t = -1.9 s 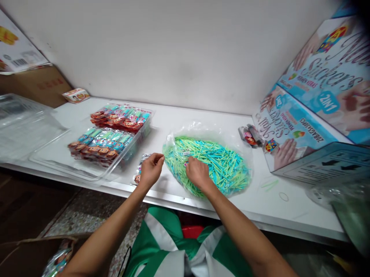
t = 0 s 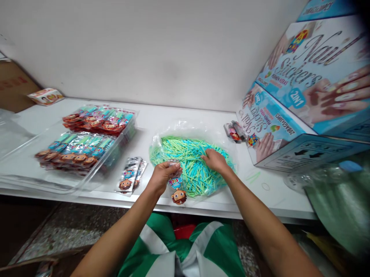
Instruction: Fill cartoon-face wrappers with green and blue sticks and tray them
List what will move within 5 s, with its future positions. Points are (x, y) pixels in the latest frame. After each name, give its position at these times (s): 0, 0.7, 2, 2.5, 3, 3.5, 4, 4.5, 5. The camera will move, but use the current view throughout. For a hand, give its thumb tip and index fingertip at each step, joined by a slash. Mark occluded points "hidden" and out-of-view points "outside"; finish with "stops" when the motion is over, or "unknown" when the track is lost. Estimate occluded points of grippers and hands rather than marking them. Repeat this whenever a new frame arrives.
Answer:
cartoon-face wrapper: (177, 184) (189, 181) (190, 168) (182, 161) (177, 153) (179, 161) (183, 167) (184, 170) (181, 184)
small bunch of mostly blue sticks: (204, 155) (207, 145) (204, 152) (196, 157) (193, 164) (194, 160) (191, 162) (190, 165) (189, 167)
left hand: (181, 165)/(179, 167) (195, 164)/(194, 165) (186, 152)/(185, 155) (180, 147)/(180, 149) (185, 149)/(186, 151) (187, 161)/(185, 162) (188, 167)/(187, 167) (189, 170)/(188, 168) (194, 172)/(193, 176)
right hand: (202, 156)/(205, 156) (204, 146)/(203, 150) (203, 147)/(200, 152) (191, 160)/(189, 161) (192, 169)/(193, 171) (197, 164)/(198, 164) (196, 167)/(190, 156) (199, 175)/(189, 158) (193, 170)/(184, 158)

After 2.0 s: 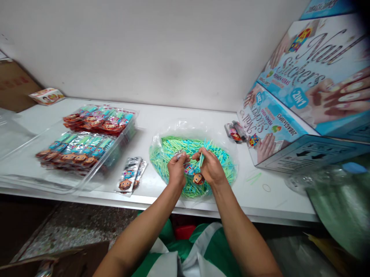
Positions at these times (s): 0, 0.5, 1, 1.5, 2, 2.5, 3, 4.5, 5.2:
cartoon-face wrapper: (190, 168) (182, 162) (178, 154) (180, 162) (183, 167) (185, 170) (181, 185) (186, 192) (187, 193)
small bunch of mostly blue sticks: (204, 153) (197, 157) (193, 165) (194, 161) (192, 163) (190, 166) stops
left hand: (187, 153)/(185, 155) (180, 147)/(181, 150) (185, 149)/(186, 151) (187, 161)/(185, 163) (188, 168)/(187, 167) (189, 171)/(189, 168) (194, 173)/(193, 177) stops
right hand: (203, 147)/(200, 152) (192, 161)/(189, 161) (193, 170)/(194, 172) (198, 165)/(198, 165) (196, 167)/(190, 157) (199, 176)/(189, 159) (193, 171)/(184, 159) (194, 162)/(192, 163) (194, 162)/(192, 162)

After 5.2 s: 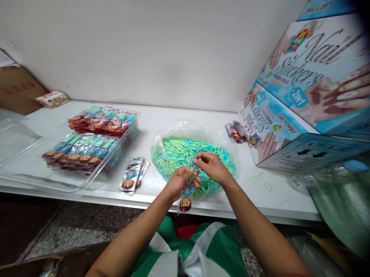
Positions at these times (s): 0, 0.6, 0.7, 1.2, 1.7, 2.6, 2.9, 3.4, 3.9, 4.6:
cartoon-face wrapper: (188, 191) (187, 191) (187, 191) (189, 193) (188, 194) (185, 187) (183, 177) (186, 169) (130, 151) (64, 150)
small bunch of mostly blue sticks: (190, 164) (189, 164) (190, 164) (192, 166) (192, 168) (191, 175) (186, 170) (187, 168) (132, 143) hidden
single green stick: hidden hidden hidden hidden hidden (203, 148) (203, 161) (209, 159) (210, 156) (207, 157)
left hand: (196, 169)/(197, 174) (195, 169)/(197, 174) (195, 170)/(197, 175) (196, 170)/(199, 176) (196, 171)/(199, 178) (194, 169)/(197, 178) (187, 162)/(191, 167) (192, 178)/(192, 163) (135, 150)/(130, 145) (83, 146)/(67, 139)
right hand: (195, 160)/(193, 161) (193, 161)/(192, 162) (193, 162)/(193, 163) (196, 163)/(192, 161) (196, 163)/(194, 163) (210, 139)/(204, 142) (195, 161)/(196, 162) (199, 159)/(196, 159) (199, 156)/(198, 157) (197, 159)/(196, 158)

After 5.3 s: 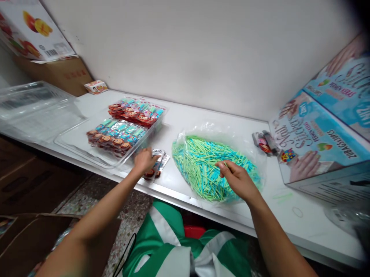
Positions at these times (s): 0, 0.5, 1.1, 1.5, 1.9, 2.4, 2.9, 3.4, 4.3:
cartoon-face wrapper: (153, 164) (153, 162) (194, 171) (200, 176) (203, 175) (201, 181) (200, 210) (202, 193) (197, 197)
single green stick: (225, 164) (233, 170) (208, 171) (213, 173) (218, 175) hidden hidden hidden hidden
left hand: (160, 157)/(152, 153) (152, 150)/(151, 152) (189, 155)/(191, 157) (202, 157)/(204, 158) (205, 158)/(204, 159) (206, 164)/(205, 165) (201, 209)/(202, 211) (198, 192)/(204, 196) (199, 198)/(205, 200)
right hand: (220, 165)/(218, 172) (226, 170)/(222, 172) (199, 171)/(198, 173) (205, 175)/(205, 180) (210, 174)/(209, 180) (228, 171)/(229, 171) (231, 194)/(232, 198) (238, 196)/(240, 200) (225, 164)/(227, 166)

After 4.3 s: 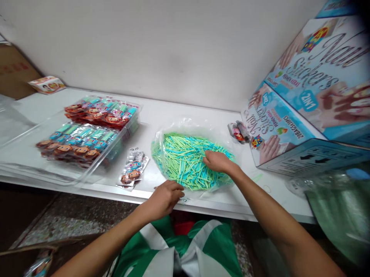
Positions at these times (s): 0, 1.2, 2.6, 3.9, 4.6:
cartoon-face wrapper: (178, 198) (189, 159) (168, 168) (183, 171) (185, 172)
small bunch of green sticks: hidden hidden (197, 145) (197, 167) (197, 169)
left hand: (180, 198)/(186, 198) (190, 148)/(191, 149) (173, 157)/(173, 158) (191, 172)/(188, 176) (194, 174)/(187, 177)
right hand: (204, 158)/(206, 160) (201, 157)/(193, 164) (193, 148)/(195, 153) (198, 175)/(204, 176) (200, 177)/(206, 178)

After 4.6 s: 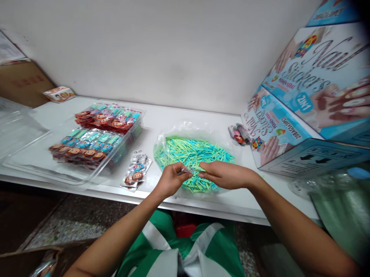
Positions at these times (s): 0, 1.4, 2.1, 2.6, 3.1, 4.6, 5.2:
cartoon-face wrapper: (185, 172) hidden (185, 196) (187, 196) (188, 197) stops
small bunch of green sticks: (197, 168) (196, 176) (191, 166) (192, 168) (193, 167) (193, 170) (194, 176)
left hand: (194, 173)/(188, 176) (196, 182)/(196, 180) (195, 173)/(195, 179) (196, 174)/(197, 179) (197, 174)/(197, 181) (196, 174)/(198, 182) (196, 175)/(200, 183)
right hand: (199, 176)/(206, 178) (201, 183)/(191, 165) (194, 159)/(190, 161) (200, 170)/(197, 168) stops

